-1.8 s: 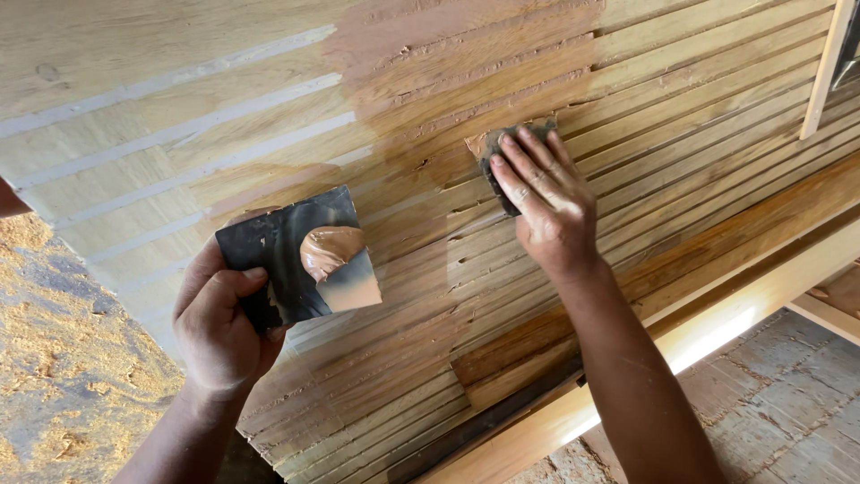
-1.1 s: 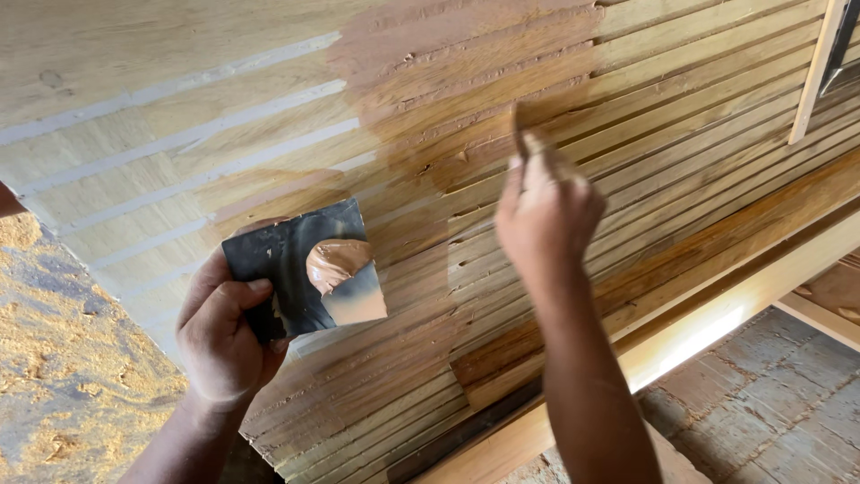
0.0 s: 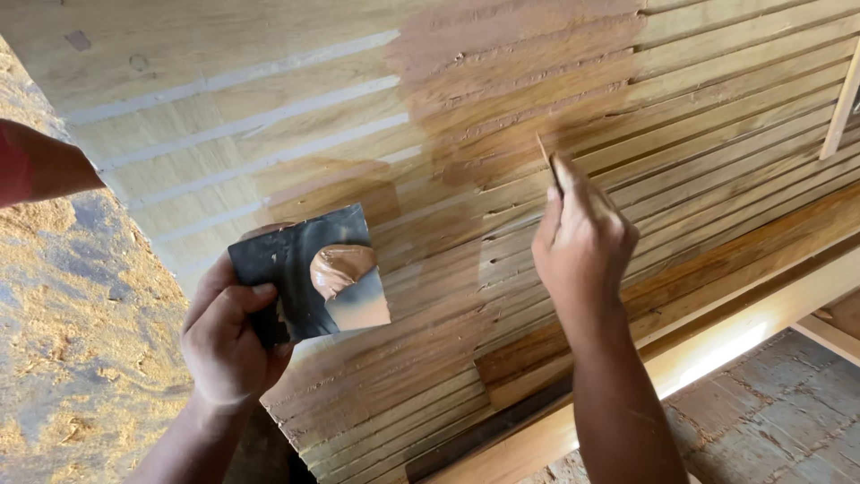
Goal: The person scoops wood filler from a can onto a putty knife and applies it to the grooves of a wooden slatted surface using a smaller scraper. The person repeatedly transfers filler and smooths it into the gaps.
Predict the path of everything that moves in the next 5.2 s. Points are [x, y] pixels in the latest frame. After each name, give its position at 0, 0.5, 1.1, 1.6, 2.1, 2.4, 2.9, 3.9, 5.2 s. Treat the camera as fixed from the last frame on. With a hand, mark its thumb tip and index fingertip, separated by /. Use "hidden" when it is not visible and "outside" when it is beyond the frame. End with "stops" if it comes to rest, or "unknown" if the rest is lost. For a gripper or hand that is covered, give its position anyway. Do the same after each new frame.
wide dark metal putty blade: [310, 276] [315, 283] [335, 276] [354, 271] [528, 195] [545, 188] [515, 238] [303, 225] [393, 220]
smaller metal scraper: [551, 167] [481, 205] [541, 187] [534, 200] [688, 232] [572, 272] [609, 266] [503, 133] [572, 197]
left hand: [260, 298]/[268, 276] [262, 297]/[283, 254] [284, 290]/[311, 243] [300, 287]/[334, 236] [488, 202]/[509, 169] [508, 189]/[536, 160] [494, 206]/[506, 213] [244, 223]/[291, 175] [347, 223]/[378, 188]
right hand: [549, 176]/[551, 157] [498, 195]/[482, 187] [552, 181]/[542, 163] [556, 199]/[536, 186] [694, 246]/[687, 233] [584, 275]/[585, 258] [603, 294]/[591, 284] [524, 122]/[504, 104] [574, 210]/[574, 230]

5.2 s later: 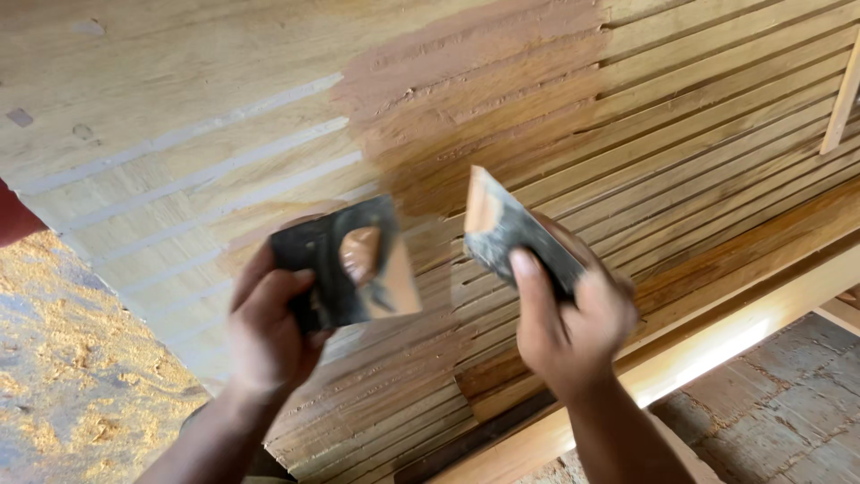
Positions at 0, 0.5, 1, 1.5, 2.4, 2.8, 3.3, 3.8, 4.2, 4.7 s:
wide dark metal putty blade: [345, 263] [452, 238] [407, 212] [402, 210] [388, 243] [402, 239] [400, 242] [374, 256] [373, 261] [353, 264]
smaller metal scraper: [517, 239] [565, 268] [630, 155] [605, 158] [576, 157] [616, 108] [605, 149] [530, 119] [523, 151] [510, 197]
left hand: [298, 271]/[329, 233] [415, 243]/[446, 204] [371, 221]/[382, 213] [364, 229]/[384, 186] [345, 252]/[363, 203] [362, 250]/[376, 206] [360, 252]/[376, 200] [330, 268]/[349, 216] [329, 275]/[351, 216] [304, 277]/[326, 216]
right hand: [519, 253]/[521, 272] [581, 284]/[565, 274] [653, 159]/[629, 146] [606, 170]/[589, 167] [599, 168]/[584, 154] [648, 105]/[614, 101] [638, 146]/[604, 143] [538, 138]/[543, 109] [544, 169]/[527, 146] [522, 202]/[505, 194]

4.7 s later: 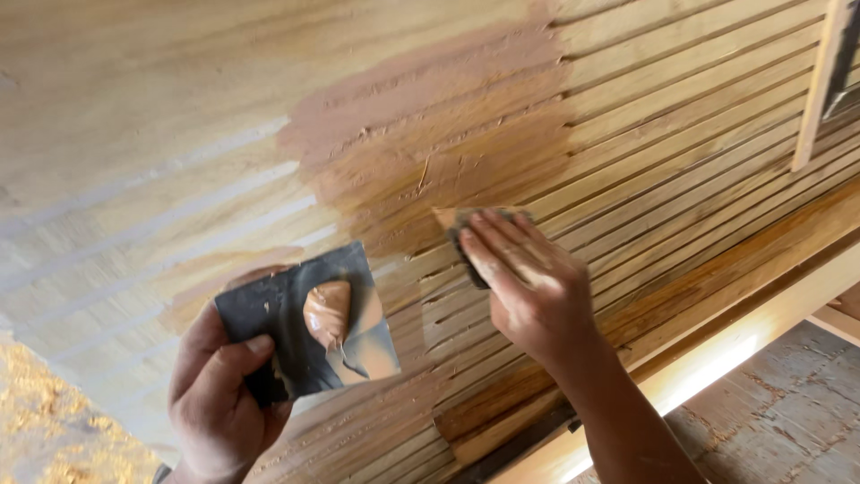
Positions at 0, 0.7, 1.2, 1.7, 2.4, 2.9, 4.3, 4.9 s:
wide dark metal putty blade: [308, 323] [251, 357] [341, 352] [362, 397] [336, 363] [299, 388] [326, 393] [323, 393]
smaller metal scraper: [476, 242] [351, 222] [486, 413] [459, 431] [405, 480] [450, 284] [520, 238] [502, 257]
left hand: [252, 342]/[278, 272] [189, 388]/[210, 311] [294, 373]/[311, 326] [320, 410]/[347, 357] [289, 379]/[313, 321] [252, 412]/[277, 348] [280, 416]/[309, 347] [277, 420]/[309, 353]
right hand: [489, 247]/[471, 240] [365, 235]/[358, 207] [493, 446]/[504, 412] [484, 433]/[454, 435] [422, 476]/[406, 475] [481, 285]/[452, 289] [534, 240]/[521, 225] [526, 252]/[510, 250]

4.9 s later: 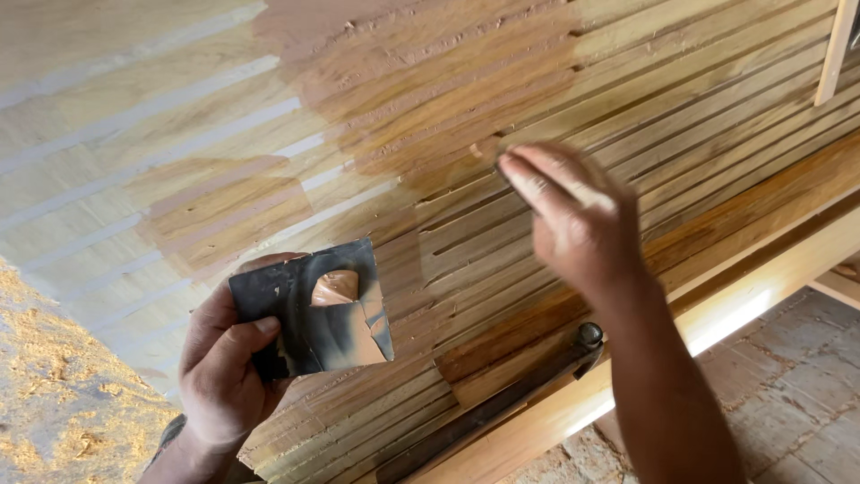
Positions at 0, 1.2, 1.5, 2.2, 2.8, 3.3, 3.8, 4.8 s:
wide dark metal putty blade: [312, 309] [319, 293] [400, 270] [439, 308] [267, 206] [231, 204] [230, 215] [306, 264]
smaller metal scraper: [500, 161] [435, 214] [520, 324] [469, 376] [578, 122] [566, 154] [532, 175] [446, 251]
left hand: [263, 333]/[296, 269] [272, 307]/[296, 242] [358, 280]/[374, 249] [413, 287]/[446, 275] [221, 228]/[242, 200] [212, 223]/[200, 235] [201, 236]/[201, 247] [268, 284]/[281, 245]
right hand: [525, 155]/[508, 152] [463, 221]/[447, 197] [513, 352]/[517, 308] [483, 376]/[465, 377] [611, 126]/[586, 119] [575, 156]/[552, 157] [533, 188]/[511, 181] [469, 267]/[465, 236]

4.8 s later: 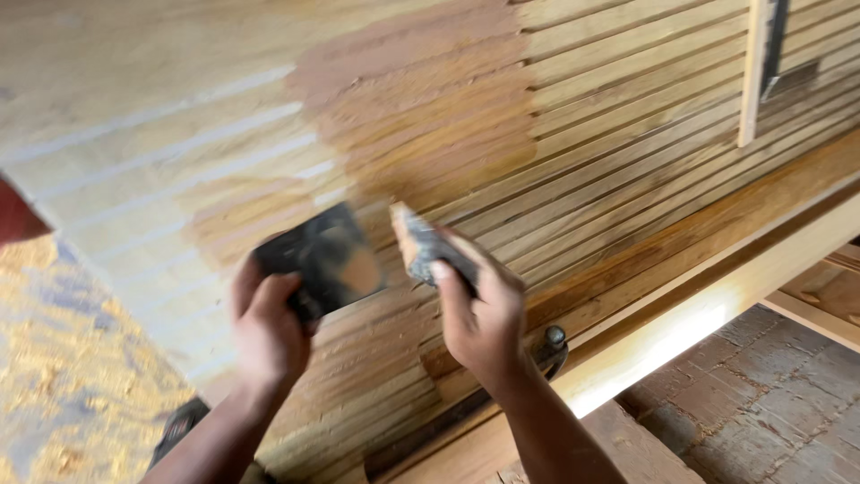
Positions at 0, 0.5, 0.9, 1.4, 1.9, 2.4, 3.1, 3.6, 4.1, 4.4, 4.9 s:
wide dark metal putty blade: [320, 263] [372, 279] [249, 206] [207, 207] [209, 203] [207, 211] [355, 283] [294, 301] [231, 306] [293, 290] [308, 285]
smaller metal scraper: [431, 251] [473, 293] [503, 203] [480, 202] [452, 220] [461, 171] [444, 311] [533, 139] [342, 240] [374, 335] [377, 349]
left hand: [289, 279]/[301, 248] [342, 279]/[364, 249] [220, 232]/[218, 188] [182, 248]/[174, 210] [180, 249]/[171, 207] [181, 243]/[176, 199] [323, 295]/[342, 262] [253, 316]/[274, 267] [190, 322]/[206, 279] [256, 301]/[271, 270] [273, 278]/[302, 247]
right hand: [449, 264]/[446, 241] [471, 302]/[456, 284] [517, 214]/[499, 195] [486, 213]/[468, 194] [450, 229]/[441, 211] [465, 198]/[467, 176] [444, 334]/[446, 308] [533, 149]/[535, 135] [356, 242]/[342, 216] [377, 349]/[368, 327] [407, 341]/[376, 344]

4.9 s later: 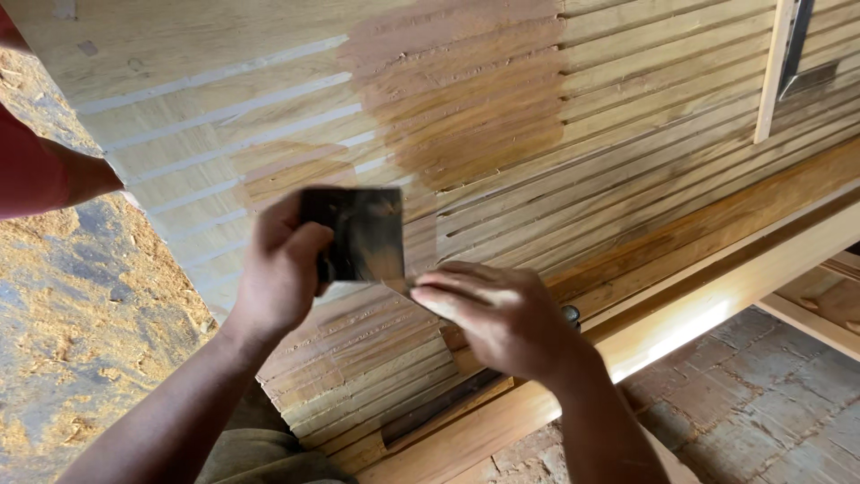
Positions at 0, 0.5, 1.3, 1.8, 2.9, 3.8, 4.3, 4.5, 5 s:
wide dark metal putty blade: [351, 235] [301, 210] [350, 233] [324, 214] [317, 231] [369, 242] [379, 250] [387, 263] [377, 257]
smaller metal scraper: [417, 294] [442, 178] [457, 248] [484, 206] [486, 200] [456, 257] [502, 289] [449, 322] [454, 313]
left hand: [320, 226]/[346, 200] [270, 216]/[285, 191] [320, 236]/[342, 205] [291, 225]/[307, 193] [288, 245]/[301, 213] [340, 251]/[350, 229] [350, 257]/[363, 235] [362, 265]/[375, 251] [350, 259]/[362, 243]
right hand: [444, 289]/[416, 289] [451, 176]/[441, 159] [462, 253]/[448, 229] [498, 218]/[488, 194] [479, 211]/[464, 208] [461, 276]/[460, 264] [503, 303]/[497, 292] [458, 332]/[456, 313] [450, 322]/[455, 298]

